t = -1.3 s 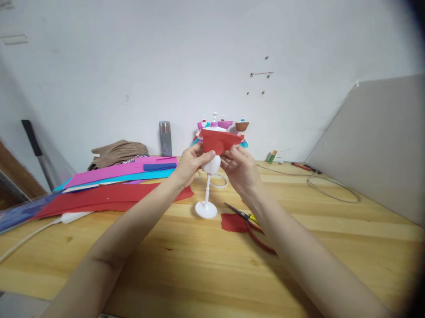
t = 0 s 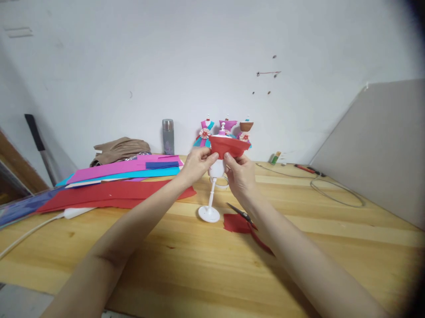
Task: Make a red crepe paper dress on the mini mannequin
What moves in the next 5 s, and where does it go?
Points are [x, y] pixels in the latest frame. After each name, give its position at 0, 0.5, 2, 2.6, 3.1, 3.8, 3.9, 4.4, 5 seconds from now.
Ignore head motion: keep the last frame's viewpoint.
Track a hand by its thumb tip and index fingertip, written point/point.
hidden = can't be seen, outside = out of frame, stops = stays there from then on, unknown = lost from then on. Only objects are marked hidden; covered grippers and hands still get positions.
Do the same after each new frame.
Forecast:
left hand: [223, 154]/[212, 162] [223, 151]/[210, 162] [224, 155]/[214, 162] [222, 153]/[213, 159] [220, 152]/[213, 158] [223, 153]/[214, 158] [224, 154]/[215, 159] [225, 155]/[217, 157] [228, 154]/[221, 156]

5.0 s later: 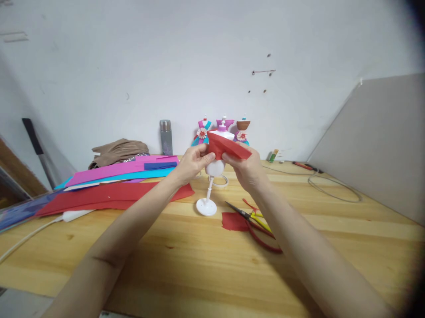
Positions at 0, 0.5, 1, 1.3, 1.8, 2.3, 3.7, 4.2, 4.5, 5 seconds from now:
red crepe paper bodice piece: [225, 147] [225, 147] [227, 146] [224, 148] [226, 149] [225, 150] [216, 145] [218, 147] stops
left hand: [222, 153]/[216, 156] [221, 155]/[218, 160] [216, 150]/[214, 157] [219, 154]/[209, 156] [218, 153]/[209, 158] [215, 153]/[207, 159] [214, 153]/[208, 149] [214, 155]/[212, 150] stops
right hand: [219, 154]/[226, 151] [219, 153]/[219, 147] [223, 151]/[222, 144] [217, 153]/[217, 146] [217, 152]/[217, 146] [216, 153]/[215, 148] [219, 153]/[222, 155] stops

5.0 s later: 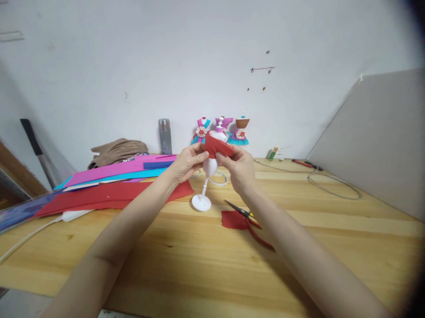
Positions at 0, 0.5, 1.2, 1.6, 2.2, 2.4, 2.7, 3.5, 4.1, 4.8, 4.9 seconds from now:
white mini mannequin on stand: [210, 167] [209, 169] [208, 163] [209, 160] [207, 159] [207, 158] [205, 163] [206, 166] [205, 165] [208, 165] [206, 159]
left hand: [213, 154]/[214, 148] [215, 150]/[220, 151] [218, 150]/[213, 157] [221, 154]/[219, 157] [218, 155]/[221, 152] [219, 155]/[220, 150] [216, 149]/[214, 148] [221, 150]/[219, 148] [219, 147]/[217, 146] [221, 149]/[219, 150] [223, 152]/[219, 156]
right hand: [215, 154]/[218, 154] [215, 155]/[224, 160] [224, 151]/[236, 158] [230, 151]/[229, 150] [234, 150]/[235, 155] [234, 150]/[233, 154] [234, 151]/[232, 155] [229, 146]/[232, 156] [218, 154]/[224, 163] [216, 153]/[227, 166] [215, 154]/[227, 166]

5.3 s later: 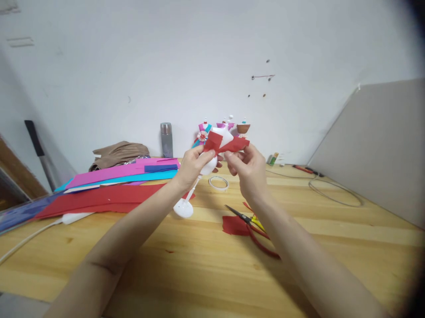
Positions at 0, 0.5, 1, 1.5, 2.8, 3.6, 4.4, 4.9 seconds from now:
white mini mannequin on stand: [208, 167] [209, 168] [209, 168] [210, 170] [208, 164] [221, 166] [199, 179] [198, 181]
red crepe paper bodice piece: [221, 144] [222, 146] [220, 145] [220, 145] [218, 145] [222, 143] [202, 162] [199, 166]
left hand: [221, 151]/[218, 154] [222, 150]/[219, 154] [222, 151]/[219, 155] [223, 152]/[221, 157] [214, 155]/[217, 157] [220, 166]/[221, 142] [199, 154]/[198, 155] [206, 152]/[202, 156]
right hand: [225, 153]/[230, 152] [229, 153]/[231, 155] [224, 157]/[231, 160] [223, 155]/[227, 158] [219, 159]/[214, 157] [220, 155]/[224, 151] [201, 172]/[208, 167] [196, 172]/[204, 169]

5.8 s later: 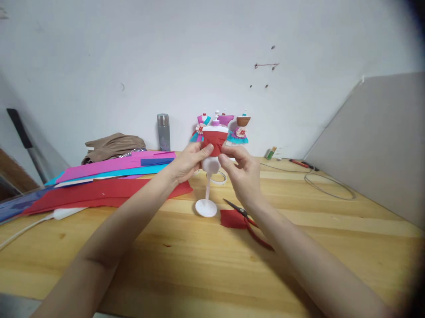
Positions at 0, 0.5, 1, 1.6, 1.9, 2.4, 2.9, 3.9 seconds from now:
white mini mannequin on stand: [211, 165] [218, 176] [216, 178] [214, 180] [213, 181] [211, 180] [208, 175] [210, 176]
red crepe paper bodice piece: [214, 142] [224, 152] [224, 154] [224, 156] [223, 158] [221, 158] [216, 156] [217, 158]
left hand: [219, 145]/[224, 149] [223, 153]/[230, 160] [221, 154]/[231, 164] [219, 158]/[230, 167] [218, 160]/[228, 169] [215, 157]/[226, 167] [210, 153]/[221, 166] [213, 154]/[221, 170]
right hand: [218, 155]/[220, 153] [243, 144]/[238, 146] [236, 150]/[235, 142] [238, 148]/[235, 148] [237, 149]/[235, 150] [235, 147]/[231, 149] [228, 153]/[230, 157] [229, 150]/[233, 157]

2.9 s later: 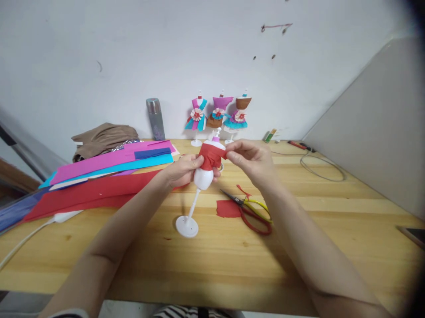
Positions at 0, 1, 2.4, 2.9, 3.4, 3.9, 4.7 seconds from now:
white mini mannequin on stand: [203, 178] [205, 178] [205, 173] [208, 174] [209, 178] [208, 175] [203, 160]
red crepe paper bodice piece: [211, 157] [213, 157] [214, 153] [215, 155] [216, 158] [216, 155] [203, 147]
left hand: [205, 157]/[217, 166] [208, 155]/[217, 167] [207, 152]/[215, 163] [211, 154]/[220, 166] [212, 157]/[222, 169] [216, 154]/[219, 166] [206, 151]/[205, 153]
right hand: [224, 153]/[227, 156] [226, 150]/[230, 156] [220, 155]/[222, 163] [218, 158]/[224, 163] [216, 163]/[222, 162] [218, 158]/[219, 151] [206, 158]/[207, 152]

